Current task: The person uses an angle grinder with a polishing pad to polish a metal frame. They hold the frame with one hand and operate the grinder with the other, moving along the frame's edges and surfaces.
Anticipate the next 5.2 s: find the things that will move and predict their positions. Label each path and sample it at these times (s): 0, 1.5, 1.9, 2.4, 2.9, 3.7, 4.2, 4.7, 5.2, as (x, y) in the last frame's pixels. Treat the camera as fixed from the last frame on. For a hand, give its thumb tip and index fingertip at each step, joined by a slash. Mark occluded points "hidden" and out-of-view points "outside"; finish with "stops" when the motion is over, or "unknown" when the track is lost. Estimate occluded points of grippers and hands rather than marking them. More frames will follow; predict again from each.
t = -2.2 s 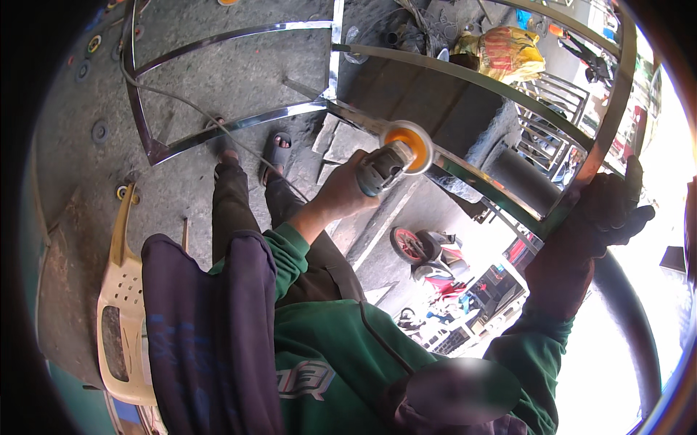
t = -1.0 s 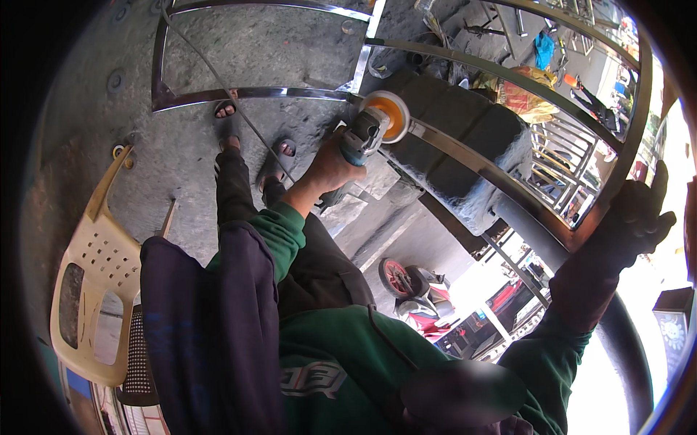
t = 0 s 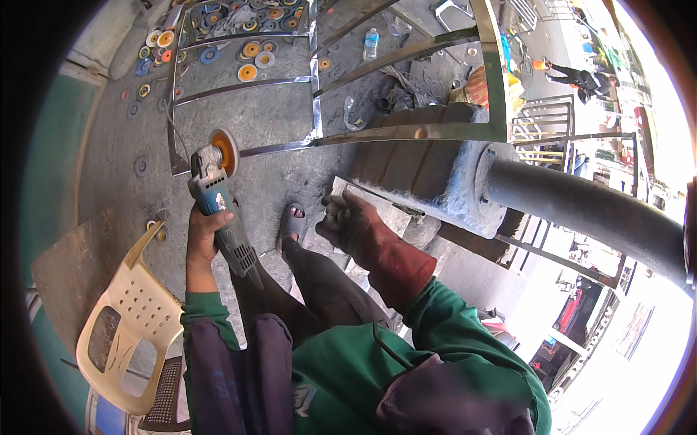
blue angle grinder with orange polishing pad: (217, 199) (239, 228) (250, 229) (291, 171) (298, 174) (305, 174) (306, 174) (304, 168) (302, 159)
left hand: (228, 215)/(224, 189) (242, 248)/(222, 214) (254, 246)/(237, 217) (295, 192)/(277, 174) (303, 191)/(286, 173) (306, 192)/(292, 172) (307, 189)/(296, 168) (303, 186)/(298, 161) (301, 179)/(306, 155)
right hand: (346, 186)/(326, 196) (264, 209)/(259, 199) (285, 207)/(278, 200) (337, 230)/(327, 219) (337, 225)/(325, 223) (314, 208)/(307, 211) (315, 215)/(309, 216) (314, 205)/(308, 202) (320, 179)/(315, 174)

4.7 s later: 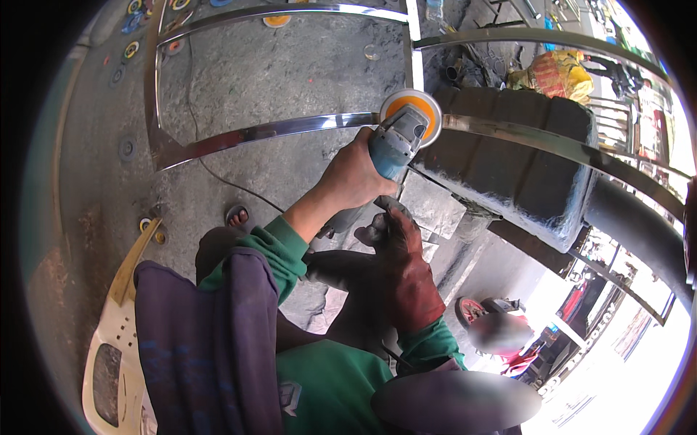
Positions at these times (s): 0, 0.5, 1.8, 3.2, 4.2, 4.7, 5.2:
blue angle grinder with orange polishing pad: (390, 153) (389, 139) (390, 131) (409, 132) (411, 124) (420, 130) (351, 87)
green polishing compound bar: hidden hidden (395, 144) (431, 166) (423, 152) (418, 151) (523, 140)
left hand: (391, 183)/(377, 141) (387, 171)/(394, 135) (390, 162)/(400, 133) (415, 164)/(425, 137) (411, 155)/(420, 128) (413, 159)/(422, 123) (368, 120)/(374, 92)
right hand: (394, 207)/(379, 201) (398, 167)/(387, 159) (402, 152)/(402, 137) (434, 170)/(437, 154) (427, 163)/(424, 150) (423, 159)/(423, 148) (508, 152)/(535, 142)

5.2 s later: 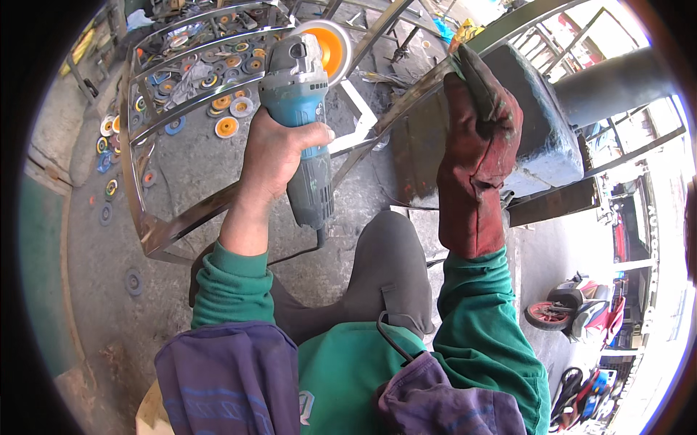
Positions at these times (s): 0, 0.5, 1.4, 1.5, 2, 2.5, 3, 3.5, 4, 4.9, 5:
blue angle grinder with orange polishing pad: (297, 111) (276, 118) (337, 149) (341, 154) (350, 162) (353, 165) (354, 167) (372, 144) (366, 129) (378, 127) (381, 127)
green polishing compound bar: (455, 65) (429, 92) (395, 129) (396, 131) (399, 139) (400, 142) (399, 145) (530, 136) (588, 120) (584, 123) (583, 123)
left hand: (326, 131)/(319, 109) (303, 135)/(298, 117) (345, 176)/(321, 138) (349, 181)/(326, 142) (353, 189)/(332, 144) (355, 191)/(336, 149) (355, 190)/(337, 150) (386, 166)/(368, 132) (386, 153)/(366, 120) (395, 151)/(374, 112) (396, 150)/(375, 111)
right hand: (453, 83)/(465, 61) (416, 101)/(419, 84) (408, 142)/(394, 135) (410, 142)/(397, 137) (410, 147)/(403, 143) (410, 148)/(405, 146) (414, 149)/(406, 147) (541, 146)/(531, 132) (592, 125)/(585, 116) (580, 129)/(578, 119) (580, 130)/(579, 119)

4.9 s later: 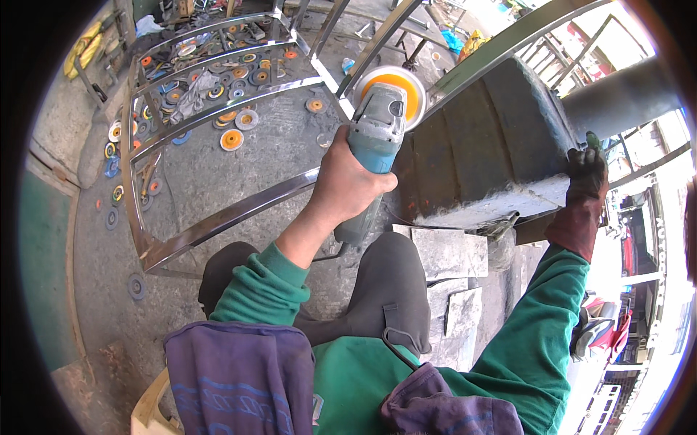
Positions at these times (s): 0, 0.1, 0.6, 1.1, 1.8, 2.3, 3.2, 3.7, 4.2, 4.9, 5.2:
blue angle grinder with orange polishing pad: (374, 150) (377, 150) (383, 147) (386, 141) (399, 133) (389, 148) (395, 129) (335, 129) (331, 131) (324, 137) (341, 142)
green polishing compound bar: (592, 140) (592, 140) (591, 139) (591, 138) (590, 138) (588, 136) (537, 123) hidden hidden hidden hidden
left hand: (391, 176)/(370, 134) (392, 175)/(372, 133) (398, 171)/(379, 128) (399, 169)/(383, 129) (412, 164)/(392, 123) (410, 169)/(388, 127) (409, 159)/(394, 126) (360, 149)/(349, 135) (354, 150)/(346, 129) (346, 154)/(338, 141) (359, 165)/(348, 137)
right hand: (588, 147)/(587, 136) (589, 148)/(587, 136) (593, 147)/(588, 137) (593, 145)/(588, 135) (595, 146)/(588, 135) (592, 143)/(586, 132) (536, 136)/(530, 113) (429, 110)/(428, 105) (424, 126)/(420, 112) (444, 94)/(440, 81) (447, 98)/(444, 81)

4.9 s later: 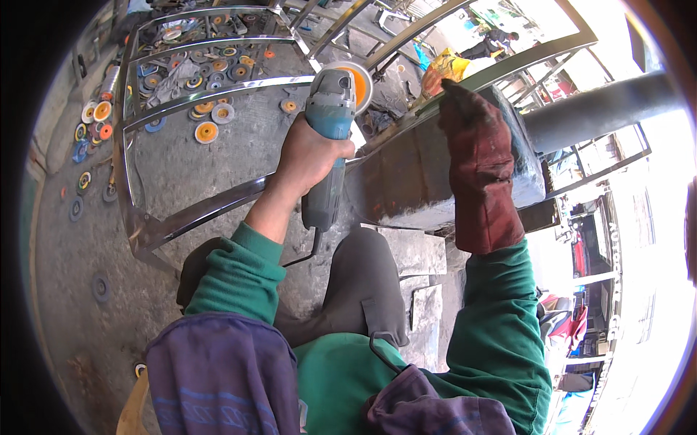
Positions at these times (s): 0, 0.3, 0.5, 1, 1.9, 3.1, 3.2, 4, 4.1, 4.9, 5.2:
blue angle grinder with orange polishing pad: (329, 130) (341, 137) (361, 148) (372, 146) (376, 146) (401, 126) (404, 126) (407, 97) (390, 103) (404, 103) (406, 108)
left hand: (348, 148)/(340, 135) (357, 159)/(345, 134) (371, 172)/(351, 135) (381, 169)/(361, 130) (385, 168)/(370, 130) (412, 151)/(399, 110) (413, 151)/(400, 109) (418, 123)/(405, 89) (401, 127)/(394, 98) (416, 126)/(394, 85) (415, 133)/(393, 90)
right hand: (438, 105)/(435, 94) (440, 109)/(438, 95) (520, 117)/(524, 103) (548, 148)/(545, 144) stops

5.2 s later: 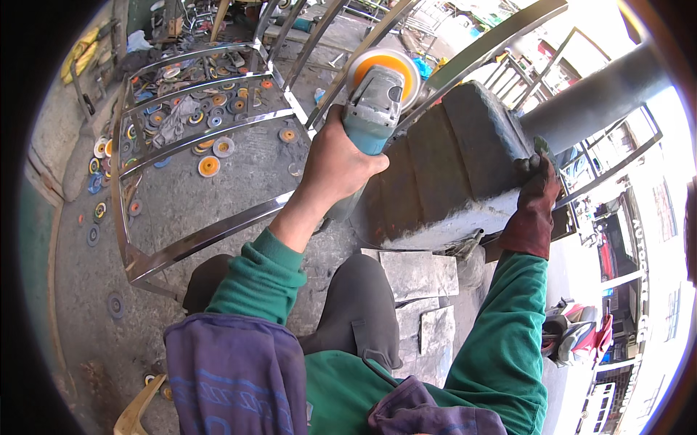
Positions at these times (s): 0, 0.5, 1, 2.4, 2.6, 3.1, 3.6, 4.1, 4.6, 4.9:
blue angle grinder with orange polishing pad: (367, 132) (356, 148) (347, 155) (267, 212) (229, 235) (238, 272) (245, 280) (255, 274) (278, 271) (315, 254)
green polishing compound bar: (541, 146) (541, 146) (540, 146) (492, 160) (335, 218) (272, 227) (274, 232) (288, 226) (372, 251) (401, 306)
left hand: (378, 156)/(354, 114) (373, 168)/(351, 129) (368, 175)/(351, 138) (282, 235)/(265, 201) (256, 255)/(231, 220) (254, 292)/(218, 268) (257, 297)/(218, 273) (263, 293)/(227, 264) (291, 298)/(264, 270) (321, 279)/(288, 257)
right hand: (544, 153)/(539, 145) (544, 153)/(539, 145) (543, 152)/(539, 143) (491, 173)/(485, 160) (349, 222)/(336, 212) (283, 227)/(274, 229) (284, 230)/(269, 234) (296, 226)/(285, 231) (383, 252)/(367, 257) (410, 305)/(390, 316)

